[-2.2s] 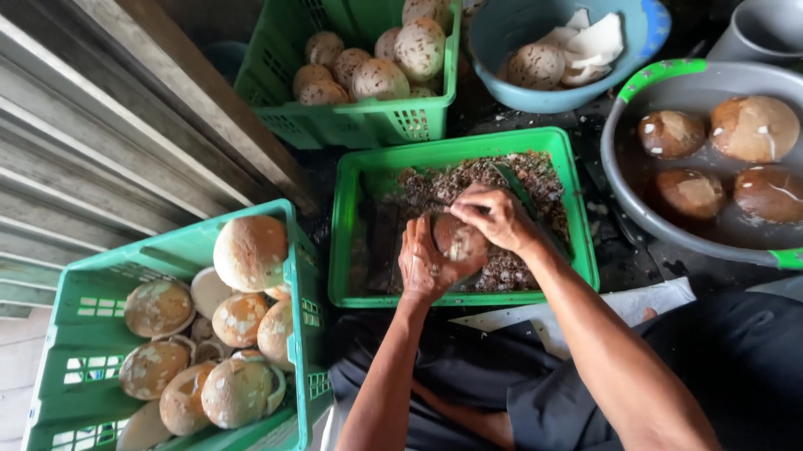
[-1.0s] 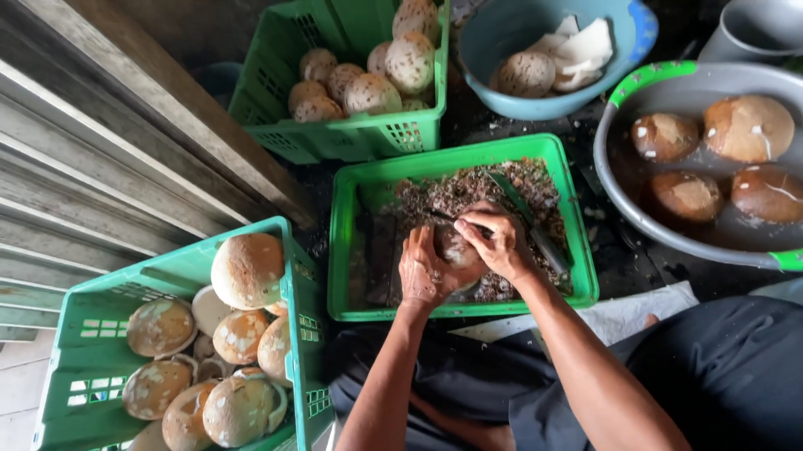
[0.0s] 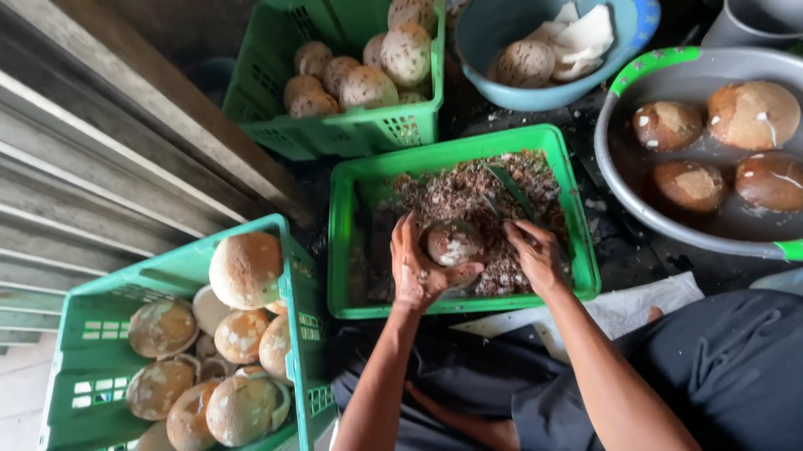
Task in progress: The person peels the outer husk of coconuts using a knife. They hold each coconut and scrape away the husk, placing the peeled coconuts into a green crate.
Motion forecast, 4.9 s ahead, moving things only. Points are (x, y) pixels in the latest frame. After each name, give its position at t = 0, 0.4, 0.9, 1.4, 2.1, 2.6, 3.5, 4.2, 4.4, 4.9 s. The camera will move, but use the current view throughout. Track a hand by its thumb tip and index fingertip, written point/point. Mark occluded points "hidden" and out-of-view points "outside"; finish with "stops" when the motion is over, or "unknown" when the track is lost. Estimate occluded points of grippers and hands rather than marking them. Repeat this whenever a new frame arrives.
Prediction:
small black peeler: (517, 229) (436, 225) (461, 223) (467, 224) (473, 232) (467, 221) (476, 219) (467, 224) (500, 220) (460, 222)
left hand: (476, 272)/(414, 211) (473, 263)/(430, 233) (471, 274)/(428, 230) (468, 266)/(430, 228) (475, 278)/(442, 224) (481, 272)/(439, 219) (481, 277)/(437, 217) (482, 264)/(433, 219) (471, 269)/(432, 224) (484, 270)/(441, 221)
right hand: (505, 226)/(509, 224) (433, 223)/(433, 223) (452, 224)/(455, 220) (458, 228)/(458, 226) (464, 230)/(463, 229) (460, 225)/(457, 231) (472, 225)/(470, 222) (464, 226)/(461, 223) (494, 215)/(489, 219) (457, 228)/(456, 227)

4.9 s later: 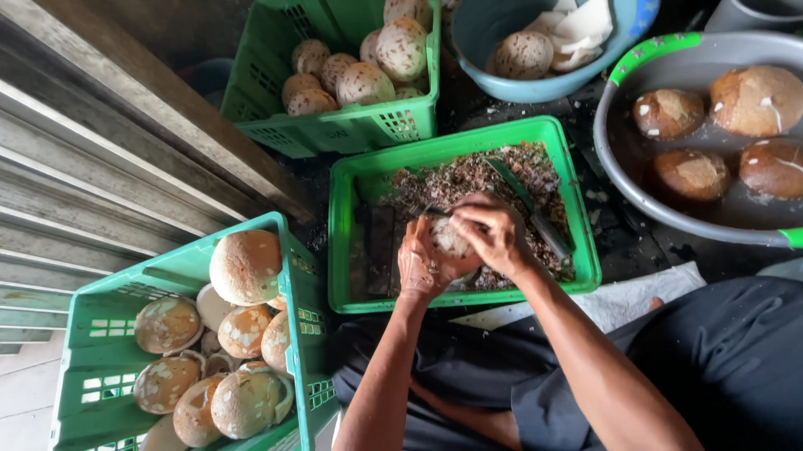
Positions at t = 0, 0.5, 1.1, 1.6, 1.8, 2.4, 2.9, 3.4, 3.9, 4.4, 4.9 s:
partly peeled coconut: (452, 241) (454, 238) (451, 238) (447, 236) (447, 242) (449, 230) (448, 238) (451, 237) (434, 244) stops
small black peeler: (454, 215) (453, 211) (475, 213) (464, 211) (470, 211) (457, 201) (490, 220) (504, 217) (481, 225) stops
left hand: (480, 263)/(436, 216) (478, 260)/(435, 213) (464, 264)/(432, 212) (472, 258)/(431, 210) (467, 266)/(429, 214) (474, 251)/(434, 201) (462, 260)/(428, 213) (477, 265)/(443, 207) (460, 271)/(426, 213) (460, 257)/(424, 212) (461, 263)/(426, 211)
right hand: (451, 222)/(450, 221) (452, 217)/(447, 219) (473, 213)/(472, 213) (453, 211)/(449, 215) (464, 213)/(464, 214) (452, 207)/(453, 204) (477, 211)/(473, 209) (492, 208)/(492, 218) (527, 213)/(514, 210) (635, 170)/(619, 150) (624, 145)/(623, 174)

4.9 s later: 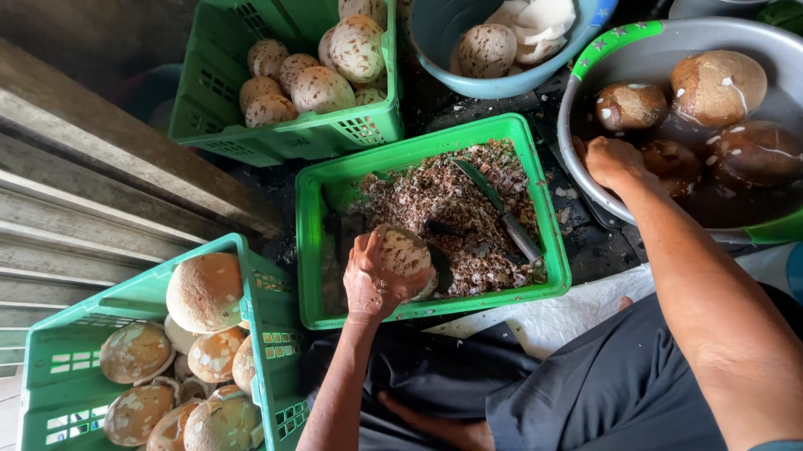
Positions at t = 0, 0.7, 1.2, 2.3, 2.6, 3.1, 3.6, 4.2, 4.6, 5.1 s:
long knife with gray handle: (498, 209) (498, 209) (498, 209) (493, 203) (496, 208) (497, 199) (487, 169) (487, 151) (490, 162) (490, 162)
left hand: (427, 279)/(388, 226) (428, 278)/(381, 220) (427, 276)/(380, 225) (418, 281)/(367, 224) (426, 287)/(375, 231) stops
right hand: (593, 142)/(594, 171) (587, 140)/(591, 149) (579, 135)/(571, 120) (517, 229)/(530, 219) (518, 238)/(529, 233) (512, 222)/(522, 203) (525, 194)/(527, 169) (524, 181)/(520, 161) (497, 239)/(501, 226) (500, 254)/(501, 239)

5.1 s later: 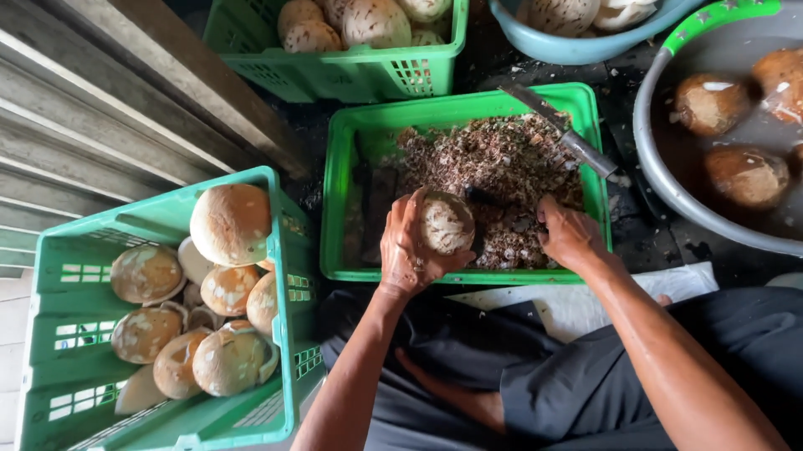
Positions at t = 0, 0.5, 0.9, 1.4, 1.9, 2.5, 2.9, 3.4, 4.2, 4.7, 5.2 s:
partly peeled coconut: (444, 224) (445, 227) (449, 226) (451, 233) (452, 227) (452, 227) (450, 227) (460, 229) (459, 217) (459, 223) (455, 226)
small black peeler: (494, 202) (516, 196) (474, 198) (443, 197) (452, 186) (453, 194) (466, 204) (485, 205) (492, 198) (476, 189) (518, 214)
left hand: (469, 259)/(425, 189) (469, 263)/(426, 187) (476, 257)/(430, 193) (480, 263)/(429, 195) (484, 251)/(429, 194) (484, 243)/(427, 192) (483, 245)/(424, 198) (485, 254)/(430, 195) (484, 245)/(429, 180) (488, 248)/(430, 189) (476, 268)/(429, 180)
right hand: (539, 237)/(544, 221) (524, 208)/(531, 204) (476, 213)/(476, 196) (448, 202)/(445, 195) (459, 193)/(456, 189) (453, 200)/(450, 196) (455, 209)/(449, 205) (464, 203)/(463, 199) (471, 195)/(480, 182) (471, 193)/(470, 190) (502, 209)/(501, 206)

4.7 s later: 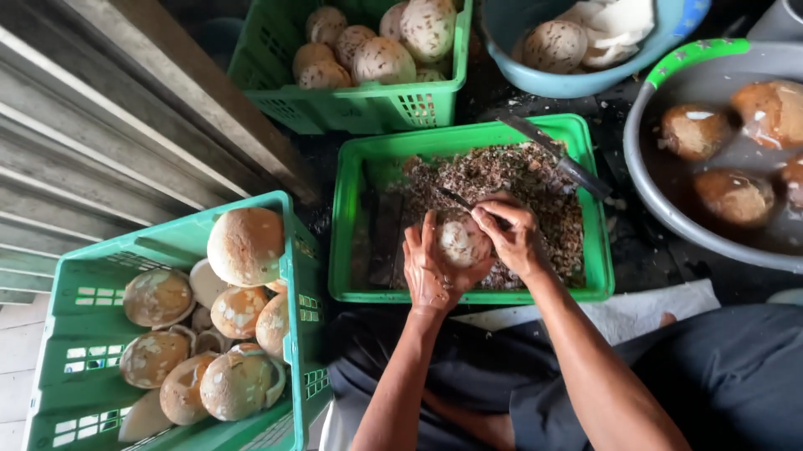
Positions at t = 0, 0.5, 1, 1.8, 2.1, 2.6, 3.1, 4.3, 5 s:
partly peeled coconut: (462, 242) (458, 244) (462, 238) (465, 239) (462, 241) (461, 246) (475, 233) (471, 239) (475, 240)
small black peeler: (477, 209) (518, 233) (482, 213) (518, 228) (489, 231) (440, 238) (481, 204) (472, 205) (473, 210)
left hand: (491, 265)/(434, 210) (480, 285)/(433, 201) (481, 257)/(430, 207) (482, 270)/(439, 197) (489, 270)/(447, 206) (484, 255)/(460, 230) (503, 262)/(455, 203) (494, 265)/(449, 213) (500, 271)/(447, 205)
right hand: (472, 213)/(471, 210) (502, 228)/(501, 225) (479, 221)/(479, 215) (503, 220)/(499, 215) (460, 234)/(461, 231) (448, 246)/(451, 243) (468, 207)/(471, 201) (468, 207)/(465, 206) (470, 216)/(472, 213)

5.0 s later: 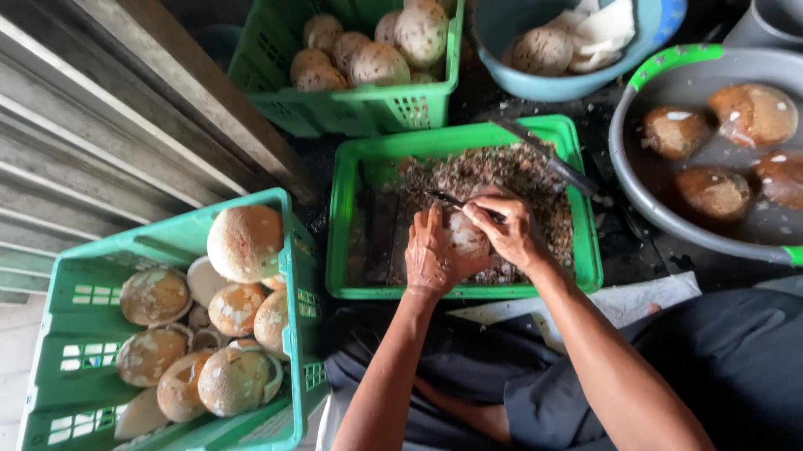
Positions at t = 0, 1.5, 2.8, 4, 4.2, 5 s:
small black peeler: (465, 207) (515, 186) (488, 219) (478, 206) (484, 197) (484, 201)
right hand: (463, 212)/(465, 210) (515, 190)/(509, 189) (468, 213)/(471, 210) (473, 207)/(472, 205) (466, 193)/(468, 193) (463, 202)/(463, 202)

